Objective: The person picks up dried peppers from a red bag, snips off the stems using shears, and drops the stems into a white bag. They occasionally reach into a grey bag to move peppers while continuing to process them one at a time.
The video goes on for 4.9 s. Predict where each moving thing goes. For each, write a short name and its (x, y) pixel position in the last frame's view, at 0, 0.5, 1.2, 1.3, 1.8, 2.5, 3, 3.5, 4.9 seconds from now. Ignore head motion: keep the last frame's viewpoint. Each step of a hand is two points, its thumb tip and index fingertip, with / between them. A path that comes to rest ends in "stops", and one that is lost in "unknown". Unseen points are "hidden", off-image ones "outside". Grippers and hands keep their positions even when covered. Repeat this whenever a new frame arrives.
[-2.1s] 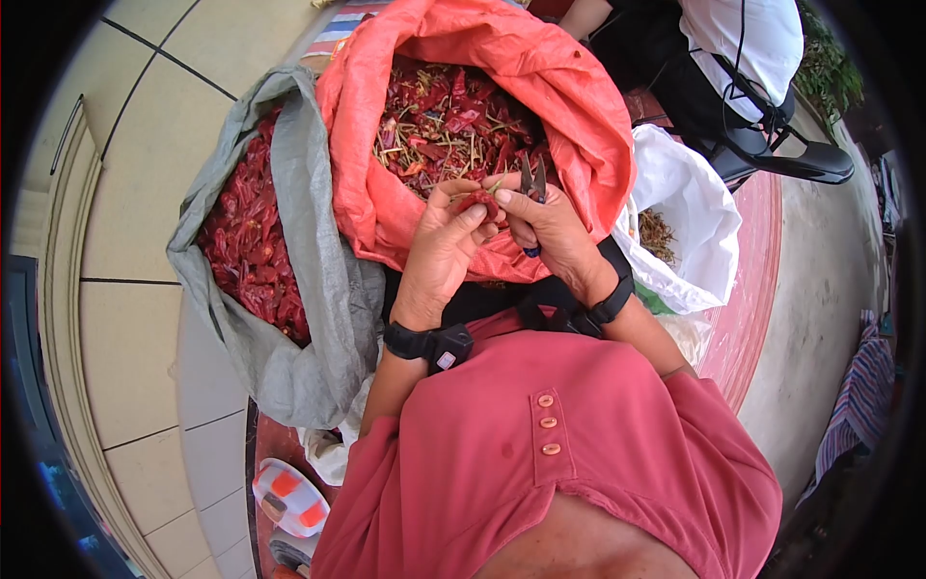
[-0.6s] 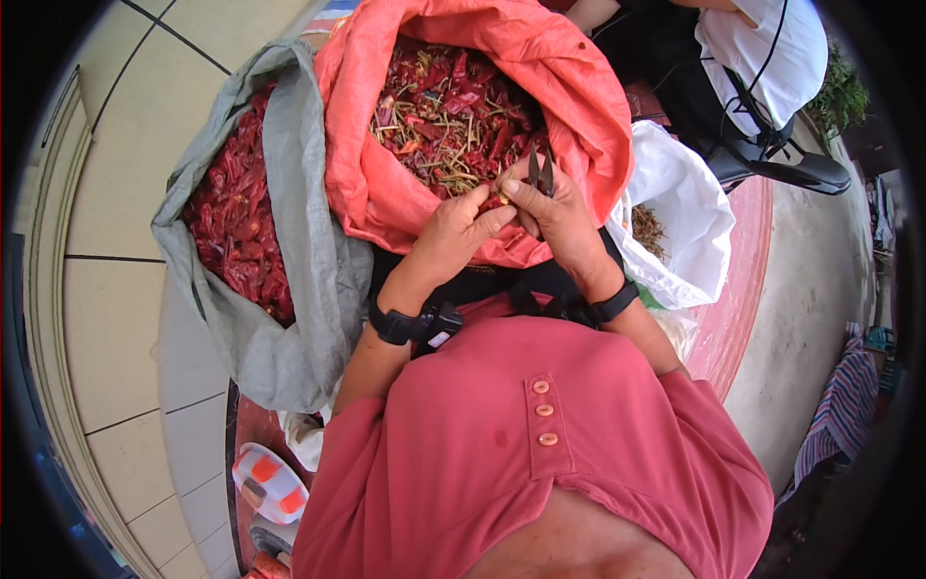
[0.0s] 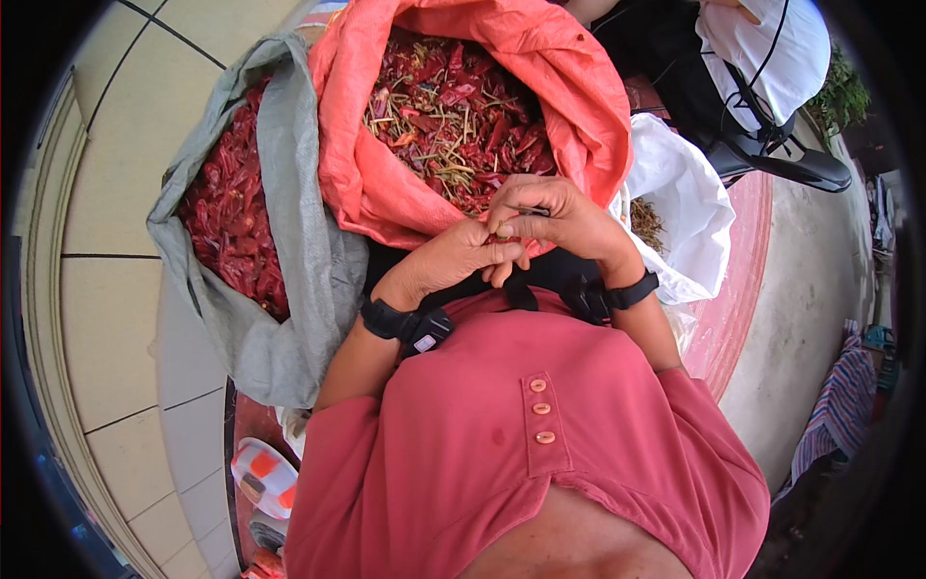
small metal shears with blue handles: (535, 211) (530, 181) (650, 154) (690, 165) (526, 149) (544, 147) (519, 174) (512, 183) hidden
grey woven sack of peppers: (256, 224) (256, 224) (256, 224) (256, 224) (253, 212) (278, 193) (283, 202) stops
dried red pepper: (499, 237) (488, 208) (454, 217) (367, 214) hidden hidden hidden hidden hidden
dried red pepper: hidden hidden hidden hidden hidden (502, 124) (464, 152) hidden hidden
left hand: (519, 252)/(523, 263) (502, 211)/(497, 235) (466, 224)/(457, 208) (375, 214)/(369, 194) (341, 230)/(284, 198) (446, 162)/(423, 143) (489, 167)/(461, 129) (496, 181)/(486, 155) (451, 236)/(457, 209)
right hand: (501, 230)/(495, 221) (500, 184)/(495, 189) (626, 138)/(622, 132) (678, 148)/(684, 139) (520, 151)/(516, 134) (508, 153)/(523, 150) (488, 174)/(495, 158) (485, 167)/(474, 154) (544, 159)/(516, 141)

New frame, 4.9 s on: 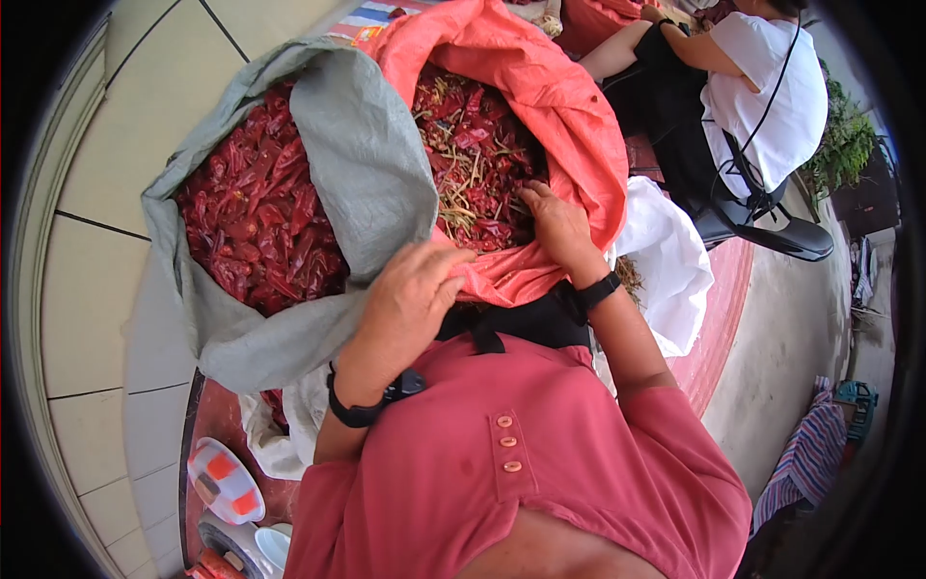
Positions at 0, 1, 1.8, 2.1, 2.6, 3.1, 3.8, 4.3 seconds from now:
small metal shears with blue handles: hidden (494, 204) (535, 223) (536, 248) (547, 233) (658, 244) (540, 266) (539, 281)
dried red pepper: hidden hidden (496, 231) (500, 241) (502, 253) (504, 253) (508, 254) (507, 274)
left hand: (457, 280)/(466, 256) (474, 285)/(481, 268) (509, 233)/(500, 207) (508, 250)/(505, 240) (495, 261)/(502, 242) (505, 261)/(514, 213) (504, 263)/(506, 247) (506, 279)/(510, 265)
right hand: (544, 213)/(520, 193) (484, 214)/(500, 199) (502, 223)/(503, 209) (500, 235)/(503, 221) (531, 215)/(517, 223) (644, 240)/(661, 239) (524, 290)/(536, 251) (525, 302)/(532, 274)

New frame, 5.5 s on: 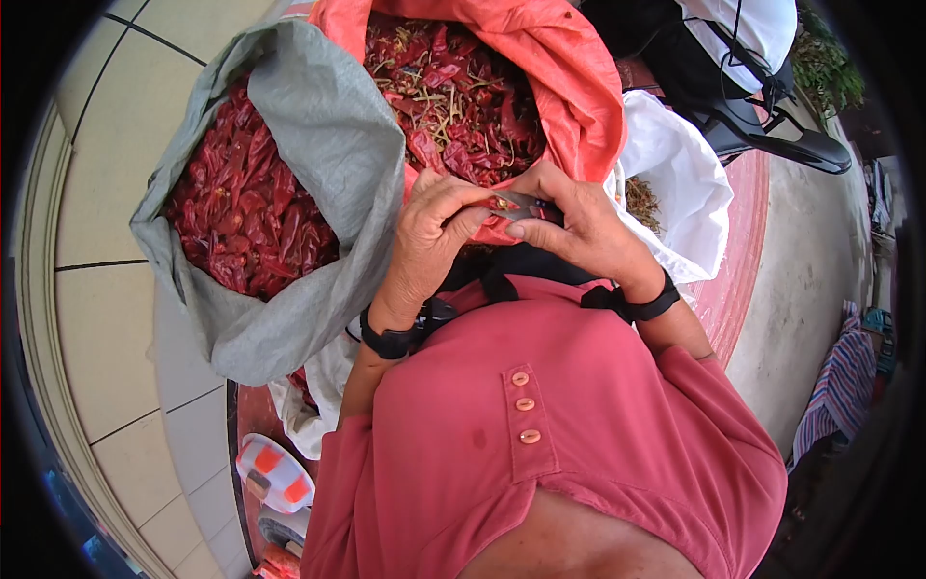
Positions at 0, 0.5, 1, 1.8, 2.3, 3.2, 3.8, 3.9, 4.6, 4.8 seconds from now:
small metal shears with blue handles: (528, 207) (521, 223) (514, 227) (514, 234) (496, 199) (473, 154) (571, 149) (539, 159) (518, 168) (532, 153)
dried red pepper: (495, 204) (495, 223) (493, 228) (492, 234) (502, 231) hidden hidden hidden hidden hidden
dried red pepper: (425, 151) (425, 151) (425, 151) (425, 151) (425, 151) (430, 147) (466, 153) (476, 163) (497, 210) (502, 224)
left hand: (489, 212)/(487, 196) (492, 231)/(494, 213) (497, 235)/(495, 221) (489, 237)/(488, 229) (497, 233)/(497, 220) (421, 212)/(421, 189) (477, 160)/(481, 135) (481, 168)/(481, 139) (513, 232)/(521, 226) (514, 231)/(526, 235)
right hand: (512, 233)/(519, 198) (510, 246)/(517, 219) (502, 252)/(516, 221) (500, 254)/(512, 228) (532, 202)/(532, 188) (454, 162)/(469, 158) (527, 154)/(515, 128) (496, 169)/(486, 138) (482, 165)/(490, 181) (500, 146)/(502, 162)

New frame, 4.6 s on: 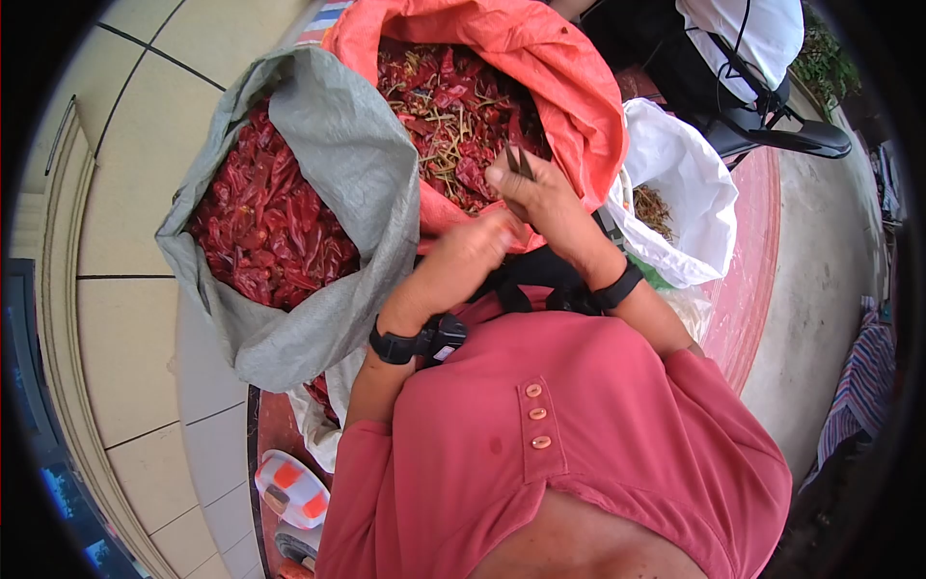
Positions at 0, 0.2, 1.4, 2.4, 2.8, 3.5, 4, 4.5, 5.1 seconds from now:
small metal shears with blue handles: (521, 175) (532, 161) (519, 216) (505, 207) (520, 209) (511, 216) (513, 217) (514, 219) (504, 224)
dried red pepper: (502, 213) (507, 226) (481, 221) (479, 208) (471, 210) (474, 220) (476, 216) (459, 207) (467, 227)
left hand: (520, 235)/(528, 231) (520, 233)/(533, 238) (466, 220)/(475, 207) (473, 205)/(481, 201) (455, 208)/(468, 199) (474, 212)/(476, 217) (475, 212)/(477, 196) (456, 207)/(461, 203) (469, 223)/(479, 223)
right hand: (488, 174)/(496, 188) (503, 155)/(506, 171) (515, 235)/(518, 206) (509, 222)/(504, 217) (512, 226)/(517, 200) (507, 233)/(513, 209) (505, 213)/(501, 234) (501, 235)/(509, 217) (493, 250)/(495, 210)

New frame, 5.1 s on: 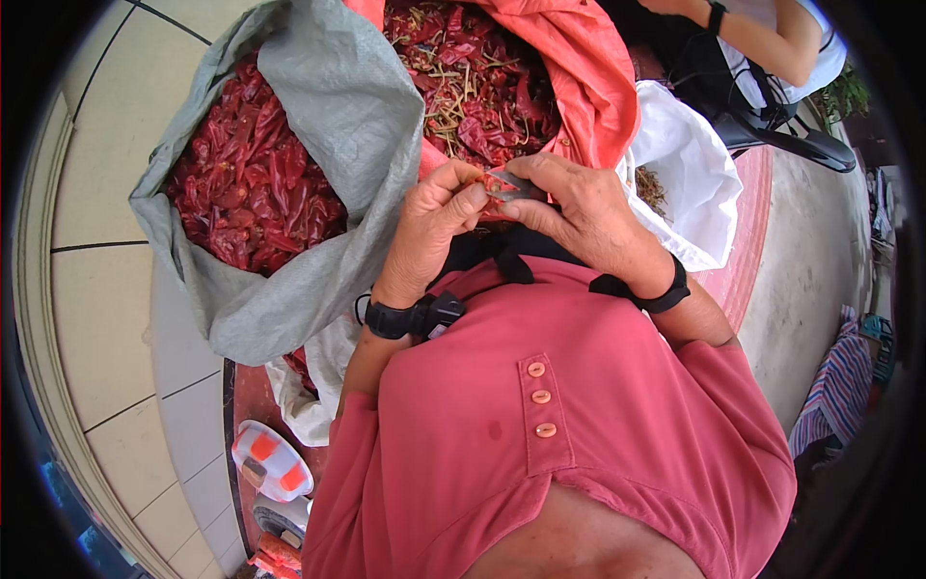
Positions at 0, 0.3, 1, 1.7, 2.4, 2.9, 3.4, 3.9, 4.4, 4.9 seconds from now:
small metal shears with blue handles: (521, 188) (514, 185) (520, 180) (536, 220) (517, 187) (511, 194) (496, 185) (521, 192) (516, 199) (512, 204)
left hand: (481, 184)/(490, 185) (485, 180)/(491, 184) (485, 180)/(493, 185) (484, 196)/(495, 194) (482, 184)/(483, 182) (484, 197)/(488, 196) (483, 193)/(485, 189) (466, 184)/(483, 184) (466, 188)/(477, 192) (473, 196)/(475, 197)
right hand: (509, 215)/(511, 172) (504, 208)/(506, 171) (504, 200)/(510, 166) (523, 181)/(498, 187) (500, 209)/(516, 168) (494, 212)/(505, 189) (492, 192)/(500, 187) (506, 214)/(518, 185) (502, 217)/(514, 195) (500, 221)/(518, 200)

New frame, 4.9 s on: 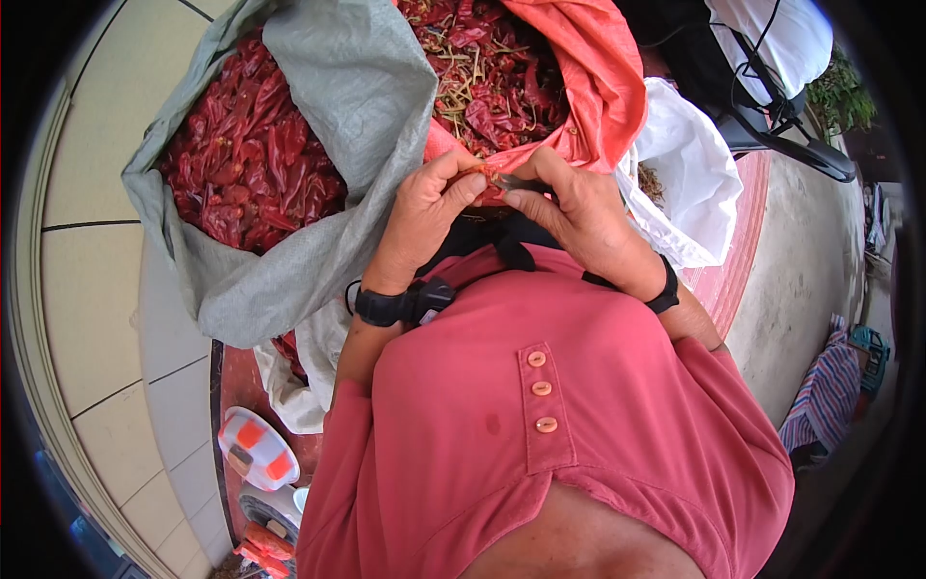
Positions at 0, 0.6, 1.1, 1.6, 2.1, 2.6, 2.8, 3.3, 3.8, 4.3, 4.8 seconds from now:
small metal shears with blue handles: (524, 185) (527, 178) (531, 172) (517, 186) (544, 140) (563, 109) (542, 98) (618, 129) (595, 146) (588, 124) (675, 174)
dried red pepper: (485, 178) (492, 173) (490, 177) (491, 187) (484, 185) (254, 162) hidden hidden hidden hidden hidden
left hand: (483, 176)/(484, 178) (479, 169)/(491, 178) (477, 173)/(492, 178) (486, 186)/(493, 190) (475, 181)/(486, 189) (253, 174)/(220, 145) (393, 188)/(388, 150) (537, 147)/(553, 113) (552, 145)/(537, 133) (555, 153)/(544, 137) (333, 150)/(339, 126)
right hand: (511, 202)/(530, 182) (519, 181)/(520, 184) (515, 183)/(521, 162) (501, 206)/(509, 185) (547, 135)/(545, 136) (544, 119)/(570, 110) (534, 106)/(557, 99) (597, 141)/(582, 128) (556, 129)/(560, 117) (565, 110)/(554, 116) (695, 146)/(687, 141)

